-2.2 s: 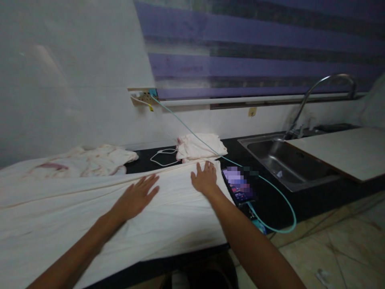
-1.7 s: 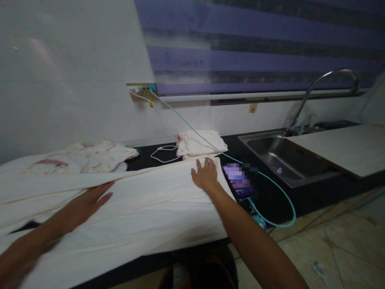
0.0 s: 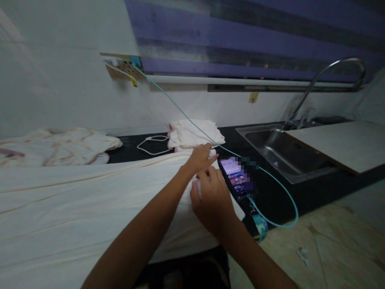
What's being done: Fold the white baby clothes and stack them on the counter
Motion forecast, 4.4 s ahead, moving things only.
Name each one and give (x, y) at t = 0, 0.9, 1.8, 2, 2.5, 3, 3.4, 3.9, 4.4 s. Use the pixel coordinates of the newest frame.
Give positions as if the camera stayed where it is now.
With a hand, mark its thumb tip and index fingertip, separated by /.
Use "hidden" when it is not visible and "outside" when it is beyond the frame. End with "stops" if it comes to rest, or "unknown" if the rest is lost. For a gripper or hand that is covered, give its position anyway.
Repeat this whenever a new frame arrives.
long white baby garment with pink trim: (78, 221) (79, 223) (78, 229) (80, 229) (81, 233) (80, 235) (79, 235) (61, 241) (61, 245)
right hand: (195, 181)/(195, 178) (201, 204)/(205, 187) (216, 233)/(211, 214) (217, 234)/(212, 214) (218, 233)/(214, 219) (239, 237)/(237, 229) (244, 231)/(235, 223) (247, 228)/(240, 230) (242, 228)/(235, 225)

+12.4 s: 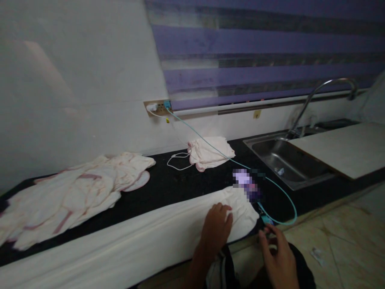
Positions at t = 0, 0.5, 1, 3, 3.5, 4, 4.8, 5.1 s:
long white baby garment with pink trim: (111, 253) (111, 253) (111, 258) (101, 259) (100, 260) (101, 256) (104, 256) (107, 255)
left hand: (229, 215)/(233, 210) (243, 236)/(235, 211) (242, 237)/(236, 211) (192, 206)/(199, 210) (181, 207)/(188, 206) (168, 212)/(164, 202) (183, 217)/(178, 201) (185, 217)/(180, 201)
right hand: (261, 235)/(265, 227) (249, 221)/(254, 226) (250, 215)/(250, 206) (198, 232)/(198, 221) (189, 251)/(186, 230) (204, 226)/(205, 210) (190, 218)/(192, 200) (192, 217)/(194, 199)

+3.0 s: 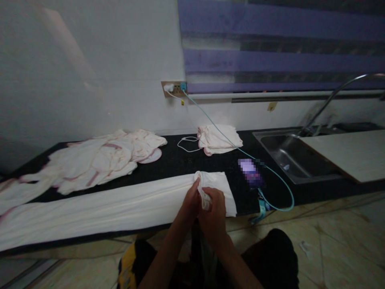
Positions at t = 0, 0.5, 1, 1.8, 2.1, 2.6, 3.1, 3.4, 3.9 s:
long white baby garment with pink trim: (123, 209) (123, 209) (123, 207) (124, 208) (126, 208) (140, 204) (137, 205) stops
left hand: (199, 180)/(204, 185) (190, 178)/(195, 180) (177, 182)/(174, 175) (188, 190)/(186, 177) (191, 190)/(187, 177) (208, 192)/(204, 178) (205, 192)/(203, 179) stops
right hand: (203, 200)/(203, 192) (193, 214)/(193, 197) (208, 198)/(209, 185) (196, 191)/(198, 177) (197, 191)/(200, 177) (217, 185)/(224, 172) (226, 191)/(236, 181) (229, 185)/(236, 183) (234, 180)/(234, 184)

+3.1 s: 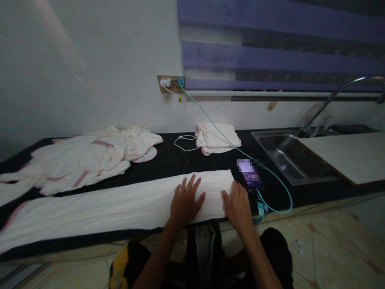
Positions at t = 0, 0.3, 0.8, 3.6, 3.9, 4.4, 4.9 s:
long white baby garment with pink trim: (129, 207) (126, 208) (128, 207) (144, 201) (141, 200) (154, 203) (168, 202)
left hand: (202, 193)/(200, 179) (201, 194)/(200, 179) (202, 194)/(200, 180) (171, 179)/(184, 181) (167, 182)/(159, 172) (202, 200)/(199, 184) (209, 202)/(206, 184)
right hand: (224, 192)/(234, 182) (227, 186)/(234, 184) (232, 181)/(232, 185) (203, 197)/(204, 183) (197, 202)/(199, 185) (212, 197)/(211, 181) (212, 186)/(214, 174)

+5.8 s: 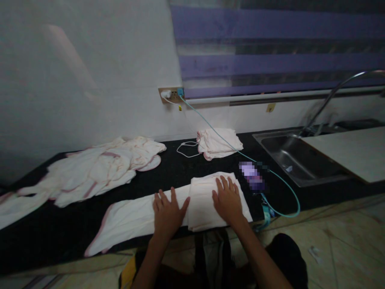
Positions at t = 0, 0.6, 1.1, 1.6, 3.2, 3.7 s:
left hand: (186, 201)/(172, 189) (164, 202)/(164, 192) (144, 202)/(143, 197) (206, 200)/(207, 199) (165, 201)/(174, 200) (139, 208)/(121, 204)
right hand: (215, 192)/(217, 179) (215, 193)/(220, 179) (215, 192)/(220, 179) (241, 200)/(248, 190) (231, 209)/(226, 205) (182, 205)/(179, 194)

